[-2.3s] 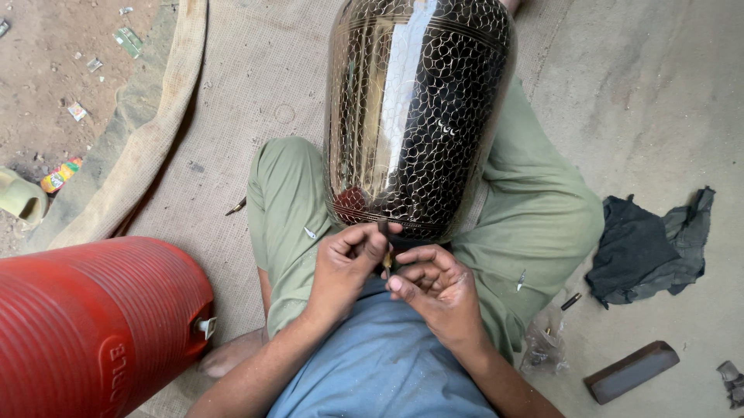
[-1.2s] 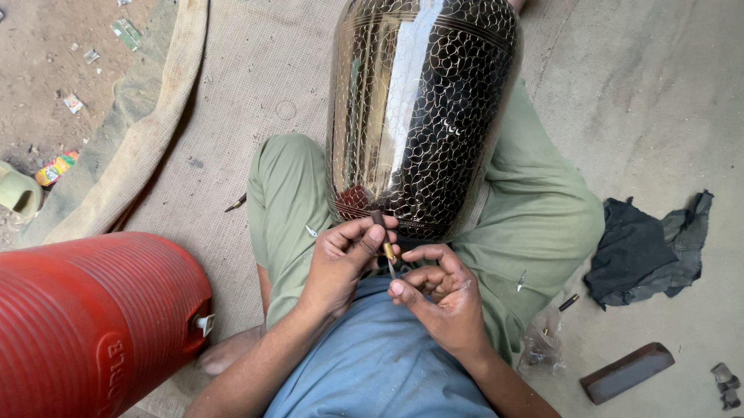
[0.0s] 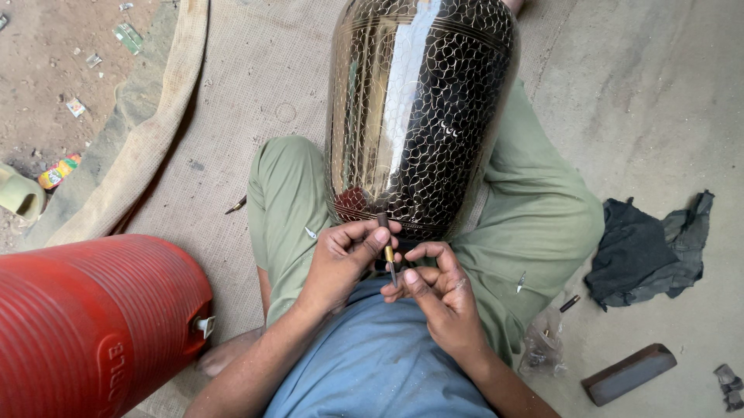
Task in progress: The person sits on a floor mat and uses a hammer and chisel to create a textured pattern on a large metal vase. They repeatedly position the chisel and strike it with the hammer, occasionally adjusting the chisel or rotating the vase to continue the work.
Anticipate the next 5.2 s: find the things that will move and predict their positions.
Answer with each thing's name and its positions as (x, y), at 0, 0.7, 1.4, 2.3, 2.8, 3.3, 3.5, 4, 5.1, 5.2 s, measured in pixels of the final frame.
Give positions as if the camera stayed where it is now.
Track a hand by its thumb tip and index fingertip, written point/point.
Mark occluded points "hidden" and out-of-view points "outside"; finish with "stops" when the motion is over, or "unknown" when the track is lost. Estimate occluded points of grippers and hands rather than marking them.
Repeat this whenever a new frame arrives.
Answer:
chisel with dark handle and brass collar: (388, 248) (388, 260) (357, 196) (388, 150) (426, 172) (445, 181) (444, 183) stops
dark wooden mallet stick: hidden hidden (442, 254) (531, 255) (593, 199) (537, 174) (523, 192) (592, 168) (517, 192) (594, 180)
left hand: (385, 232)/(397, 227) (388, 252)/(396, 245) (366, 216)/(361, 171) (396, 174)/(389, 125) (421, 193)/(439, 150) (427, 197)/(460, 166) (431, 198)/(460, 167) (427, 194)/(457, 170) (426, 200)/(455, 176) (428, 201)/(454, 177)
right hand: (411, 273)/(410, 257) (391, 288)/(413, 250) (431, 260)/(453, 254) (484, 281)/(501, 260) (516, 246)/(551, 214) (528, 221)/(555, 192) (538, 226)/(554, 195) (540, 214)/(551, 184) stops

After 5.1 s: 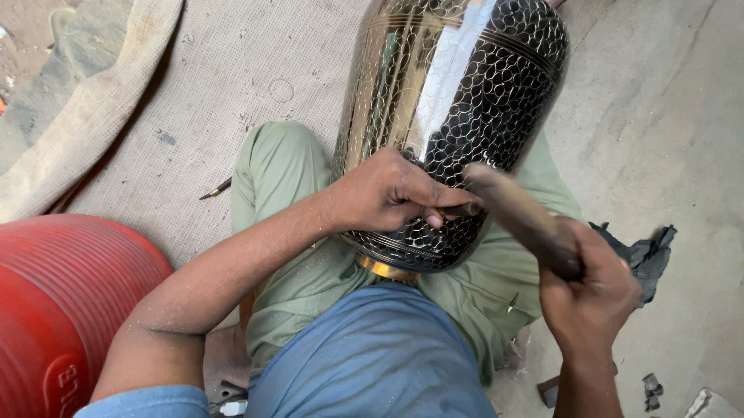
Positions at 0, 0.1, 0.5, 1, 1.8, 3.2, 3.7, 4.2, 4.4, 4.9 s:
chisel with dark handle and brass collar: (460, 210) (460, 212) (458, 211) (461, 210) (462, 207) (384, 129) (433, 184) (427, 182) stops
dark wooden mallet stick: (524, 221) (604, 222) (579, 231) (576, 230) (595, 224) (578, 229) (501, 188) (524, 153) (497, 186) (517, 172)
left hand: (436, 219)/(474, 203) (438, 222)/(475, 204) (439, 221)/(472, 206) (442, 223)/(468, 204) (441, 214)/(477, 197) (397, 164)/(398, 113) (413, 192)/(453, 169) (415, 192)/(444, 167) (415, 194)/(443, 169) (408, 194)/(435, 175)
right hand: (540, 245)/(560, 221) (539, 246)/(563, 224) (535, 252)/(558, 231) (538, 255)/(555, 229) (540, 255)/(560, 230) (512, 260)/(536, 244) (497, 233)/(529, 206) (529, 212)/(539, 183) (528, 217)/(538, 181) (519, 224)/(527, 197)

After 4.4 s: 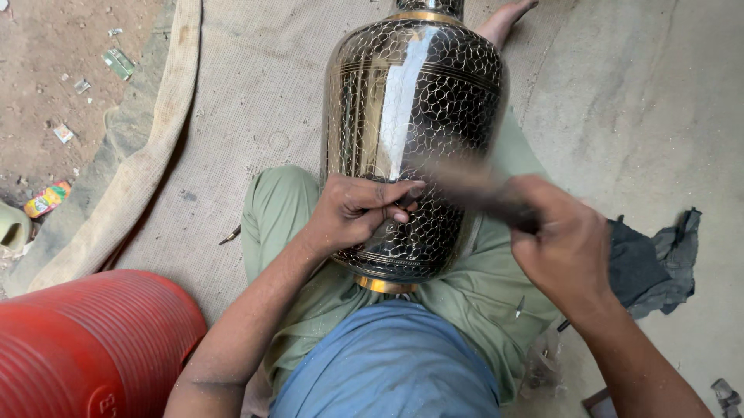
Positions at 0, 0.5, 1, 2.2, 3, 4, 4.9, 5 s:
chisel with dark handle and brass collar: (408, 199) (407, 200) (407, 202) (409, 193) (256, 165) (314, 305) (242, 247) (238, 245)
dark wooden mallet stick: (479, 192) (496, 175) (465, 200) (471, 179) (546, 203) (458, 313) stops
small silver cone tip: (309, 267) (309, 267) (309, 267) (309, 267) (309, 267) (347, 302) (514, 305) (518, 307)
left hand: (402, 211)/(420, 183) (397, 211)/(415, 190) (392, 208)/(417, 188) (397, 205)/(419, 179) (283, 176)/(265, 146) (334, 307)/(341, 284) (257, 255)/(246, 227) (251, 253)/(238, 225)
right hand: (514, 217)/(512, 180) (506, 224)/(506, 197) (507, 228)/(508, 197) (533, 217)/(519, 184) (510, 249)/(531, 234) (426, 338)/(434, 309) (508, 306)/(513, 302) (516, 309)/(521, 303)

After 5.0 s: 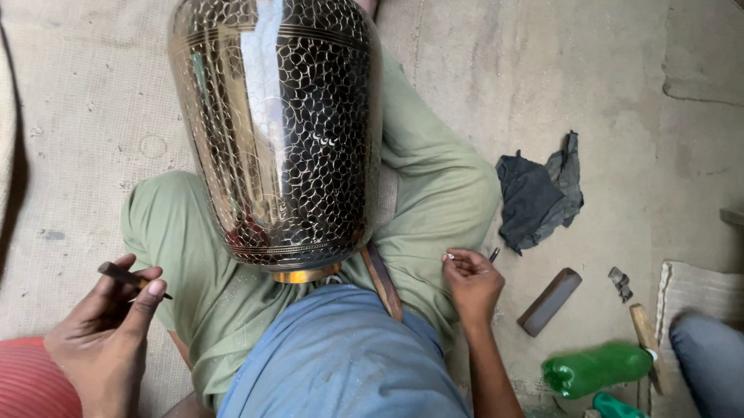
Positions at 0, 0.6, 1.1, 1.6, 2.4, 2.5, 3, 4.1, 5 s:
chisel with dark handle and brass collar: (133, 279) (76, 288) (107, 313) (124, 313) (148, 316) stops
chisel with dark handle and brass collar: (494, 255) (494, 255) (494, 255) (494, 258) (429, 285) (410, 292) (389, 284) (388, 274) (377, 268)
small silver cone tip: (449, 257) (482, 287) (482, 288) (496, 258) (426, 294) (410, 303) (402, 281) (401, 288) (392, 284)
left hand: (157, 282)/(132, 255) (101, 280)/(74, 261) (126, 291)/(107, 279) (150, 297)/(120, 291) (345, 267)/(359, 279) (378, 267)/(393, 275) (378, 265)/(388, 252) (373, 260)/(378, 245) (370, 258)/(371, 240)
right hand: (450, 258)/(453, 250) (485, 276)/(482, 270) (484, 277)/(484, 269) (497, 245)/(499, 248) (427, 287)/(437, 283) (413, 295)/(421, 290) (401, 283)/(411, 275) (398, 291)/(411, 282) (397, 286)/(394, 273)

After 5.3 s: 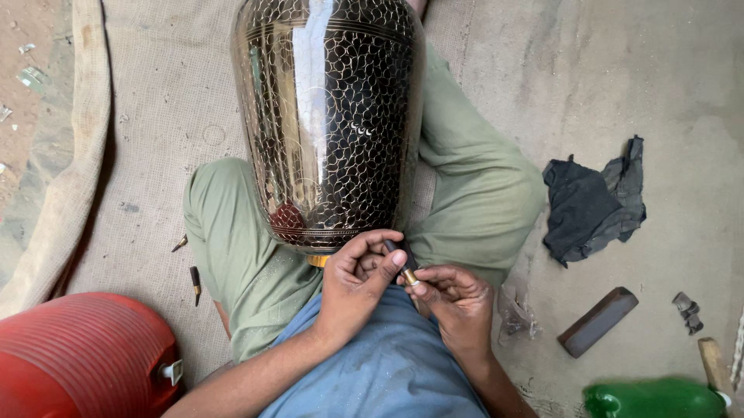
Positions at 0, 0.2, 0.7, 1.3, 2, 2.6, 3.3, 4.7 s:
chisel with dark handle and brass collar: (401, 261) (397, 259) (392, 253) (361, 252) (372, 258) (386, 252) (393, 251) (409, 275)
small silver cone tip: (415, 283) (411, 280) (408, 273) (379, 275) (387, 282) (390, 273) (401, 272) hidden
small silver cone tip: hidden hidden hidden hidden hidden (478, 276) (414, 284) (423, 268)
left hand: (399, 256)/(400, 236) (397, 253)/(397, 234) (391, 246)/(390, 228) (353, 244)/(360, 221) (363, 245)/(376, 229) (374, 241)/(391, 218) (384, 244)/(395, 216) (410, 271)/(413, 249)
right hand: (418, 283)/(418, 272) (413, 281)/(413, 269) (410, 282)/(415, 272) (539, 256)/(543, 253) (526, 292)/(528, 281) (494, 288)/(502, 278) (426, 305)/(433, 299) (445, 282)/(445, 274)

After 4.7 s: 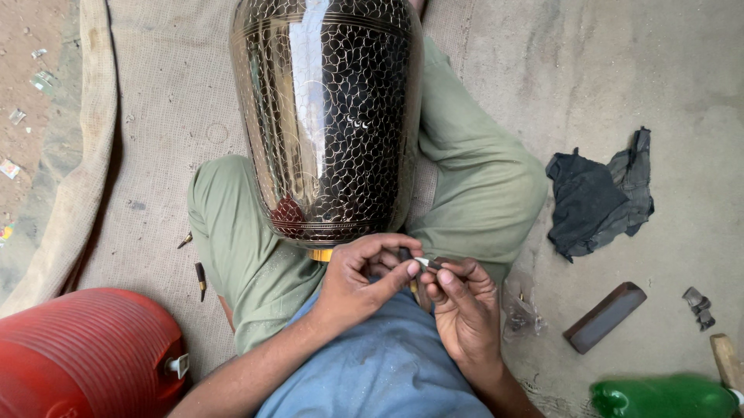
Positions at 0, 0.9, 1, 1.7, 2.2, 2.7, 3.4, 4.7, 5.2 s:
chisel with dark handle and brass collar: (409, 269) (402, 265) (398, 256) (389, 253) (386, 249) (385, 249) (385, 249) (392, 260) (391, 252)
small silver cone tip: (424, 262) (415, 265) (421, 266) (404, 281) (406, 279) (403, 279) (401, 279) (399, 285) (397, 273)
left hand: (411, 265)/(414, 243) (403, 259)/(409, 236) (396, 250)/(404, 227) (381, 232)/(390, 218) (382, 236)/(385, 213) (384, 236)/(384, 211) (391, 245)/(388, 218) (396, 252)/(401, 234) (392, 253)/(397, 228)
right hand: (447, 276)/(446, 269) (422, 275)/(427, 258) (428, 279)/(430, 261) (411, 298)/(408, 281) (411, 295)/(410, 278) (410, 293)/(411, 278) (408, 292)/(408, 275) (412, 291)/(428, 268) (399, 284)/(410, 270)

